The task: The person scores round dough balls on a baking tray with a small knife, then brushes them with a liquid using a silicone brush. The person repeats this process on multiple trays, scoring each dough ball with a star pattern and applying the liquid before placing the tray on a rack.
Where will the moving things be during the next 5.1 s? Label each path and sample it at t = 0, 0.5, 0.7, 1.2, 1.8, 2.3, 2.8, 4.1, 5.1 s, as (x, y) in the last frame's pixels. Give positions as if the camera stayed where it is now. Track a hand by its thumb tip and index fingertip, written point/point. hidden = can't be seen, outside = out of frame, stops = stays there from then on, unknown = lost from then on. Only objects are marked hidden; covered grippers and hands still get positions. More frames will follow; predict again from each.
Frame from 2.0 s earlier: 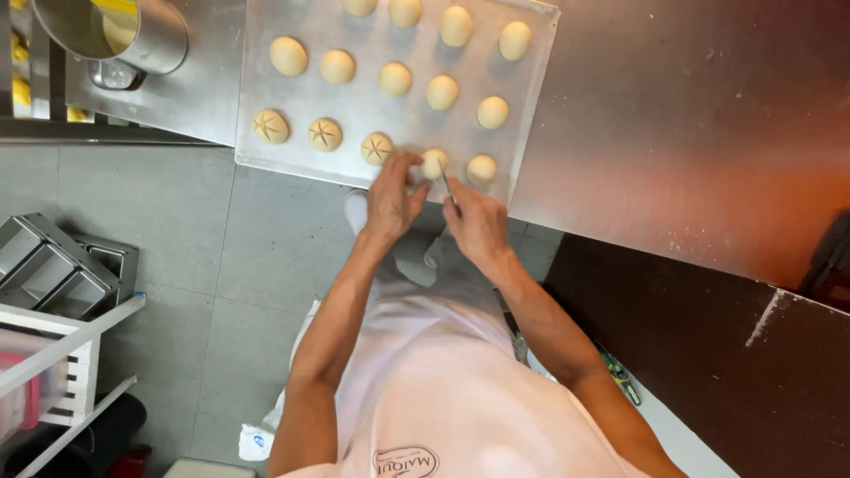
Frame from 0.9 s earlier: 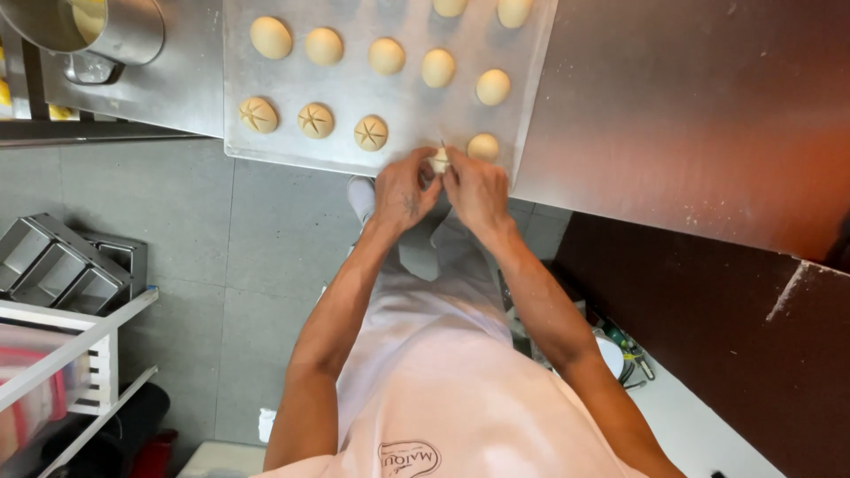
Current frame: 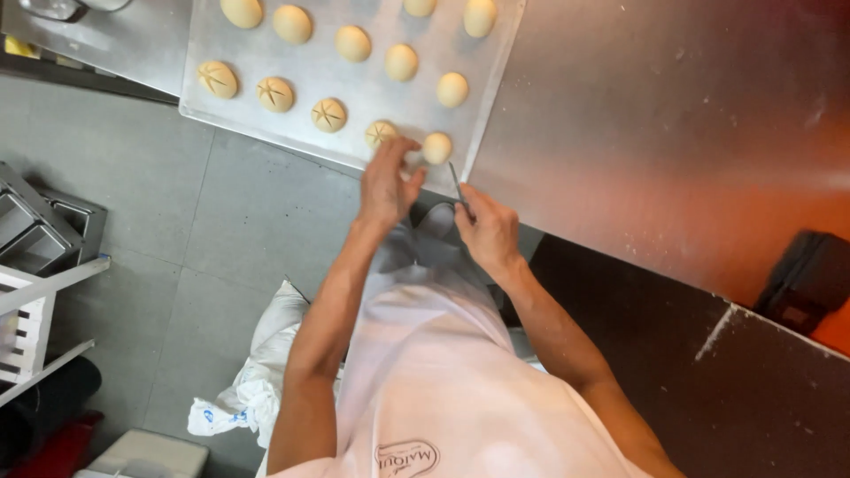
small knife: (458, 186) (470, 205) (450, 141) (465, 180) (506, 248) (545, 200) (268, 78) (245, 86) (343, 101)
round dough ball: (437, 147) (443, 156) (440, 159) (452, 164) (451, 164) (444, 148) (432, 153) stops
round dough ball: (240, 9) (240, 9) (240, 9) (240, 9) (240, 9) (240, 9) (232, 1) (254, 33) (260, 28)
left hand: (421, 174)/(417, 144) (447, 177)/(431, 147) (443, 180)/(434, 148) (449, 182)/(440, 154) (444, 183)/(440, 156) (440, 172)/(450, 135) (212, 27)/outside (232, 45)/(227, 2) (245, 59)/(252, 0)
right hand: (460, 206)/(462, 190) (471, 222)/(469, 204) (451, 172)/(450, 155) (464, 195)/(465, 176) (506, 264)/(504, 244) (535, 223)/(548, 204) (264, 108)/(275, 61) (232, 112)/(251, 80) (316, 134)/(351, 105)

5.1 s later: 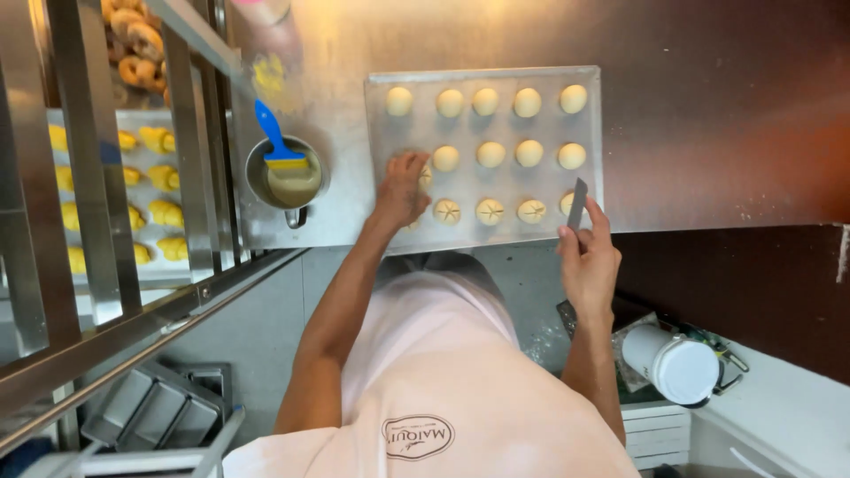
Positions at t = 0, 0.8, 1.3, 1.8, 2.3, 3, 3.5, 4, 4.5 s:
small knife: (578, 206) (645, 230) (637, 284) (598, 263) (542, 234) (457, 163) (472, 191) (479, 180) (468, 176)
round dough ball: (421, 173) (401, 159) stops
left hand: (422, 199)/(425, 158) (468, 270)/(457, 254) (454, 233)/(458, 239) (466, 264)/(462, 267) (432, 200)/(422, 185) (438, 176)/(436, 156) (449, 185)/(442, 154) stops
right hand: (563, 235)/(585, 206) (640, 241)/(638, 239) (633, 286)/(633, 285) (680, 252)/(685, 231) (529, 233)/(528, 233) (455, 175)/(457, 153) (473, 206)/(471, 186) (477, 194)/(482, 185) (465, 185)/(468, 171)

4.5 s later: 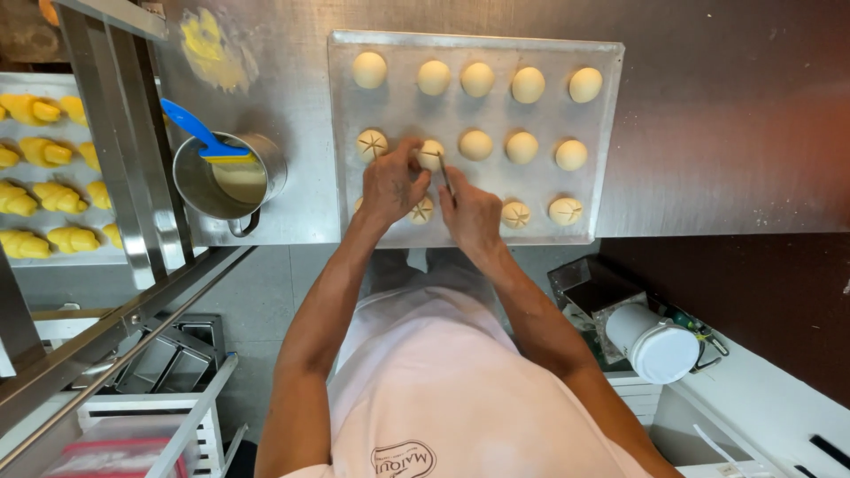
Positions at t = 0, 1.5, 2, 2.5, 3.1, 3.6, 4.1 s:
small knife: (445, 177) (540, 206) (488, 140) (494, 148) (496, 169) (576, 204) (570, 211)
round dough ball: (475, 145) (475, 145) (472, 146) (480, 152) (480, 159) (483, 161) (480, 149)
left hand: (426, 176)/(421, 145) (434, 165)/(435, 137) (465, 165)/(467, 145) (478, 177)/(476, 142) (478, 176)/(471, 153) (479, 183)/(482, 146) (489, 169)/(495, 134)
right hand: (441, 187)/(445, 171) (532, 231)/(541, 217) (487, 162)/(489, 134) (493, 172)/(494, 148) (493, 187)/(497, 163) (571, 229)/(578, 207) (568, 228)/(574, 217)

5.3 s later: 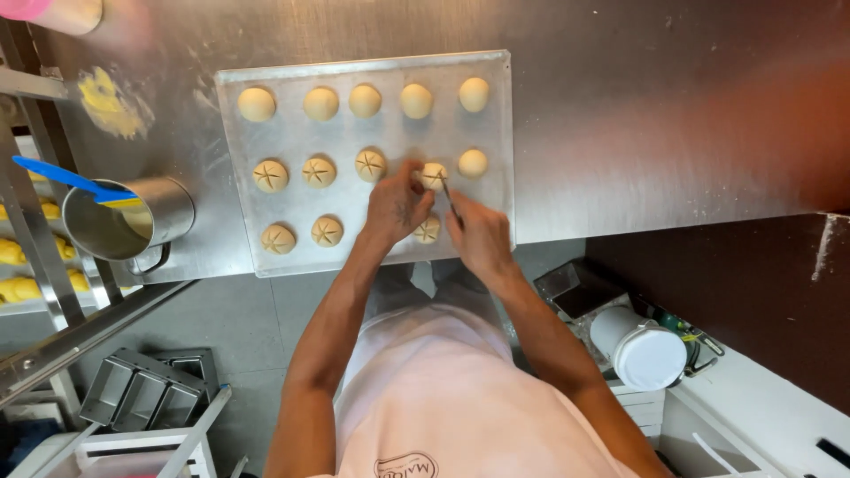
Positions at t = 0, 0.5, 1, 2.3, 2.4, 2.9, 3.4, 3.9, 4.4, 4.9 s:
small knife: (450, 202) (493, 224) (511, 202) (495, 164) (495, 170) (592, 184) (530, 189) (550, 168) (409, 175) (268, 142)
metal baking tray: (371, 163) (371, 163) (371, 163) (371, 163) (371, 163) (371, 163) (371, 163) (382, 176) (393, 182) (393, 182)
round dough ball: (433, 175) (433, 178) (427, 151) (424, 172) stops
round dough ball: (473, 162) (473, 162) (473, 162) (484, 176) (486, 173) (491, 178) (475, 173) stops
round dough ball: (256, 104) (256, 104) (256, 104) (256, 104) (256, 104) (256, 104) (256, 104) (256, 104) (256, 104) (265, 122)
left hand: (430, 197)/(421, 169) (428, 201)/(431, 164) (450, 189)/(449, 157) (484, 196)/(475, 172) (481, 194)/(474, 172) (488, 196)/(496, 172) (300, 135)/(277, 107) (256, 189)/(241, 168) (263, 165)/(238, 138) (264, 146)/(247, 121)
right hand: (447, 214)/(447, 196) (492, 243)/(495, 229) (511, 221)/(511, 204) (497, 187)/(496, 170) (499, 199)/(497, 181) (586, 211)/(595, 203) (519, 205)/(522, 210) (539, 175)/(535, 190) (405, 192)/(416, 199) (268, 153)/(266, 136)

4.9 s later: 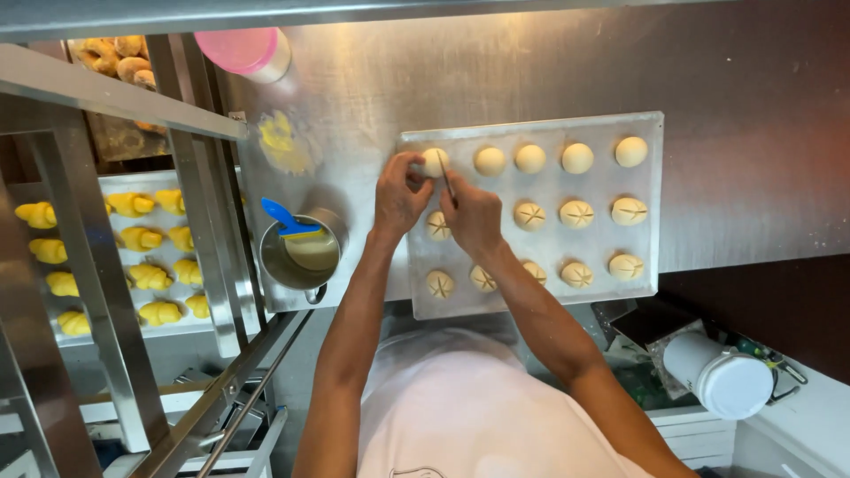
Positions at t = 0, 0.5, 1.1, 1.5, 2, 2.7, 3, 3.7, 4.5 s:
small knife: (446, 181) (468, 206) (467, 201) (474, 232) (553, 209) (519, 217) (505, 154) (521, 209) (583, 215)
round dough ball: (433, 162) (443, 169) (450, 178) (448, 175) (440, 167) (433, 164) stops
round dough ball: (490, 161) (490, 161) (490, 161) (490, 161) (490, 161) (499, 165) (495, 165) (506, 177) (489, 160)
left hand: (430, 183)/(423, 162) (446, 193)/(433, 161) (449, 194)/(439, 168) (443, 189)/(438, 170) (448, 186)/(449, 159) (497, 185)/(490, 164) (502, 187)/(497, 161) (500, 189)/(497, 168) (504, 199)/(502, 165)
right hand: (444, 191)/(445, 175) (466, 223)/(467, 210) (469, 221)/(469, 205) (480, 249)/(482, 238) (550, 232)/(560, 225) (516, 226)/(519, 210) (506, 179)/(510, 165) (521, 220)/(522, 212) (584, 242)/(591, 210)

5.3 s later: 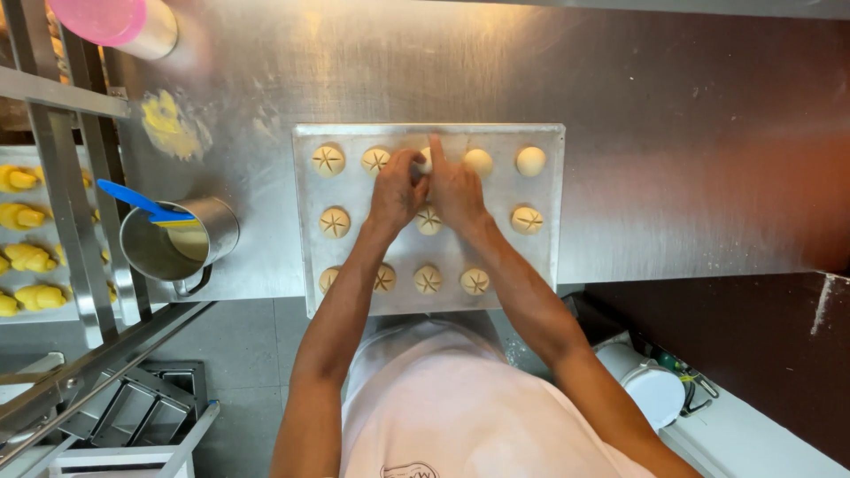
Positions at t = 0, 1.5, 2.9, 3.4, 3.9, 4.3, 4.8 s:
small knife: hidden (515, 208) (494, 159) (511, 189) (528, 224) (513, 200) (495, 161)
round dough ball: (424, 159) (444, 178) (430, 161) stops
left hand: (426, 184)/(422, 164) (434, 200)/(442, 165) (484, 188)/(478, 158) (488, 188)/(478, 165) (491, 190)/(480, 169) (491, 188)/(488, 165) (483, 188)/(482, 169)
right hand: (436, 187)/(436, 146) (510, 236)/(517, 215) (492, 181)/(495, 166) (509, 200)/(509, 182) (528, 240)/(526, 225) (511, 215)/(515, 198) (493, 189)/(495, 173)

